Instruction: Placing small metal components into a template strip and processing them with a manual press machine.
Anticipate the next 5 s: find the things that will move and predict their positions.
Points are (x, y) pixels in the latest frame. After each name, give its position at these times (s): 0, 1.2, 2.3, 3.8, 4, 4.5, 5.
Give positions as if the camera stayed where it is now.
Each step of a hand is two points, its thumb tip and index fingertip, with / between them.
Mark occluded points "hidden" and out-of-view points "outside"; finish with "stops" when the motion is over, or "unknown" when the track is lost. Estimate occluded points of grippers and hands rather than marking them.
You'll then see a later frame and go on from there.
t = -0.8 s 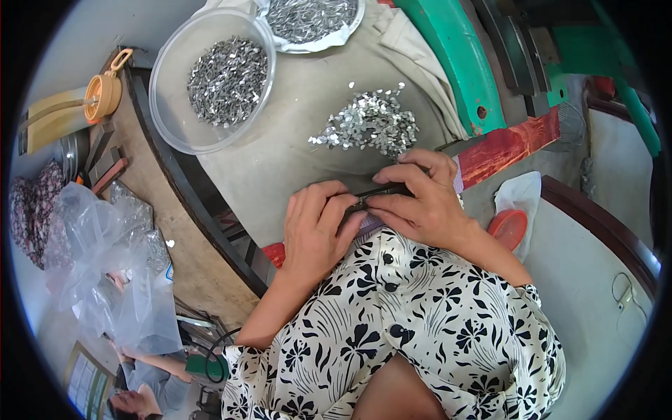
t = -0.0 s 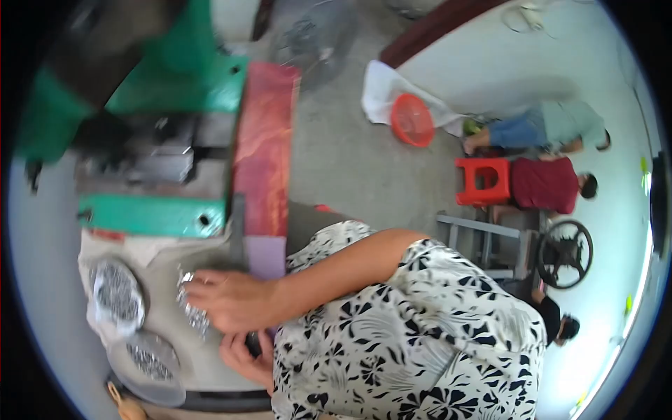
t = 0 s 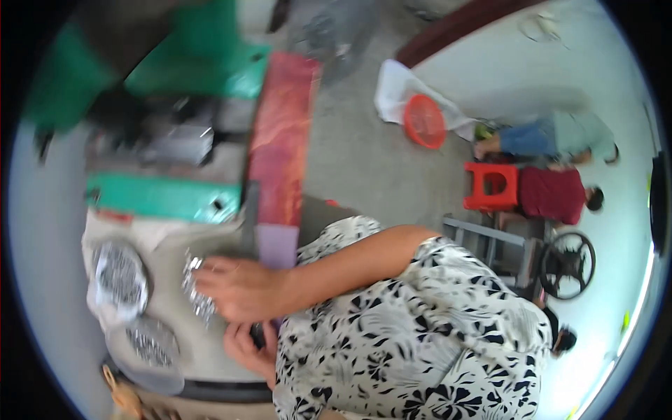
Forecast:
dark metal template strip: (257, 334) (283, 294) stops
left hand: (264, 320)/(245, 317) (226, 328)/(216, 327) (242, 330)/(233, 326) (259, 324)/(249, 326) (276, 315)/(266, 316) (282, 311)/(266, 314) (283, 317)/(269, 320)
right hand: (233, 312)/(230, 298) (237, 297)/(227, 298) (255, 282)/(248, 283) (236, 292)/(233, 289) (236, 296)/(232, 293) (238, 289)/(232, 291) (238, 287)/(231, 286)

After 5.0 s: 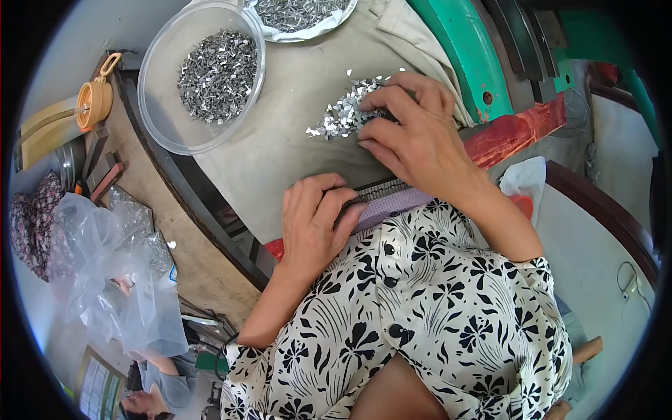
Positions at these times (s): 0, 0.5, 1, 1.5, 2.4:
left hand: (354, 208)/(349, 197) (360, 207)/(355, 193) (353, 212)/(346, 192) (430, 328)/(441, 322) (365, 207)/(363, 191)
right hand: (373, 144)/(374, 135) (401, 193)/(400, 186) (379, 143)/(373, 136) (386, 134)/(385, 125) (404, 180)/(402, 171)

